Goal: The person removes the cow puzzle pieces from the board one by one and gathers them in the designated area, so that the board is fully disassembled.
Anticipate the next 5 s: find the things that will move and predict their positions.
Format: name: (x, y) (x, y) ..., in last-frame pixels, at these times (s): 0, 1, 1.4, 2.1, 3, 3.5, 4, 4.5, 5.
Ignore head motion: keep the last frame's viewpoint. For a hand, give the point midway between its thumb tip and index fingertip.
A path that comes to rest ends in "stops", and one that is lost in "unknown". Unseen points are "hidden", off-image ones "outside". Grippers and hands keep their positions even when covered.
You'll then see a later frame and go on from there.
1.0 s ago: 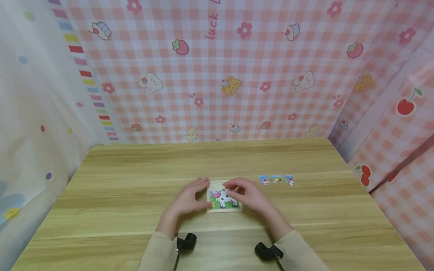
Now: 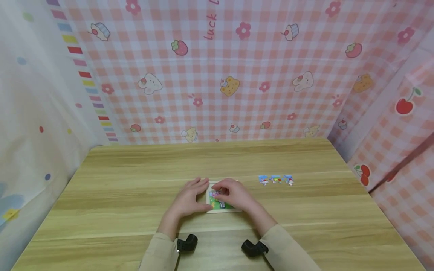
pink cow-head puzzle piece: (215, 194) (215, 194) (215, 194) (214, 193) (224, 192) (247, 191) (261, 190) (266, 189) (266, 190)
right hand: (213, 190) (211, 192) (211, 192) (211, 190) (221, 188) (242, 186) (256, 185) (261, 184) (261, 185)

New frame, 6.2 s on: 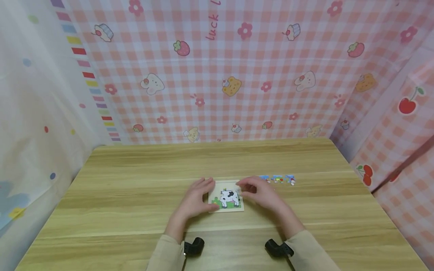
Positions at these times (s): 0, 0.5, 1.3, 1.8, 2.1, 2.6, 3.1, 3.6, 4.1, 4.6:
white cow-body puzzle piece: (226, 195) (226, 195) (226, 195) (225, 195) (225, 195) (226, 195) (226, 193) (226, 193) (228, 193) (239, 193)
right hand: (236, 187) (226, 188) (222, 192) (221, 194) (222, 194) (222, 193) (222, 191) (222, 190) (223, 189) (235, 186)

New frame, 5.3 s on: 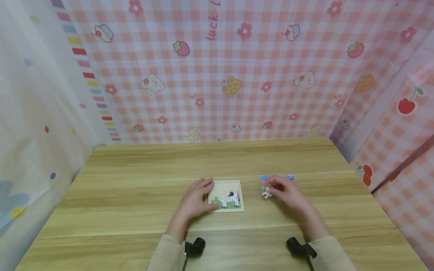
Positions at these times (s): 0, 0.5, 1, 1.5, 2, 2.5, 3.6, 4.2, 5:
white cow-body puzzle piece: (267, 193) (278, 192) (282, 191) stops
right hand: (262, 186) (273, 185) (275, 183) (275, 183) (275, 180) (253, 185) (228, 193) stops

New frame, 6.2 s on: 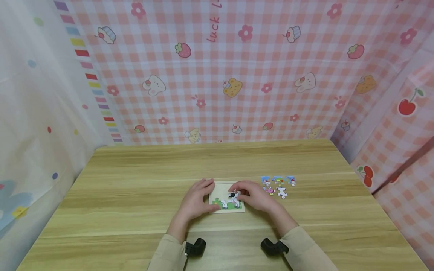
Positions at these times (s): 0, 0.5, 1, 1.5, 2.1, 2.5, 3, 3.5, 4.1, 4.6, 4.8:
black-spotted cow-rump puzzle piece: (235, 196) (235, 196) (237, 193) (252, 192) (274, 189) (285, 189) (296, 190) stops
right hand: (231, 192) (232, 191) (233, 188) (247, 187) (268, 184) (279, 184) (289, 184) (289, 185) (291, 182) (274, 182) (262, 185)

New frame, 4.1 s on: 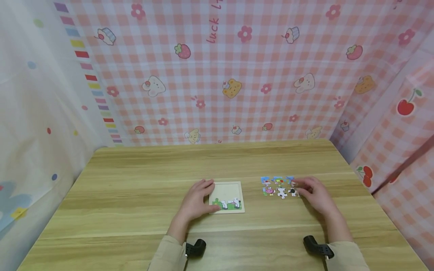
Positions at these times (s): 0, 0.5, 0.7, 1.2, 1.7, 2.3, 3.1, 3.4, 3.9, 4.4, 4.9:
left hand: (216, 193) (217, 193) (217, 193) (215, 187) (212, 184) stops
right hand: (290, 183) (273, 182) (262, 185) (237, 192) (218, 198) (215, 201) (215, 201) (215, 201) stops

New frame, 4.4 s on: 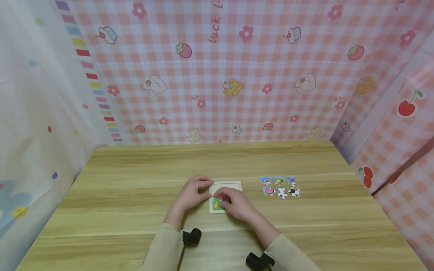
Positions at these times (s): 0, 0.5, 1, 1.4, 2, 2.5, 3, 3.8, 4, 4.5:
green grass corner puzzle piece: (218, 204) (218, 204) (223, 207) (239, 206) (261, 205) (271, 203) stops
right hand: (216, 198) (216, 198) (220, 199) (235, 199) (256, 198) (265, 197) (266, 195) (247, 194) (238, 196) (227, 198)

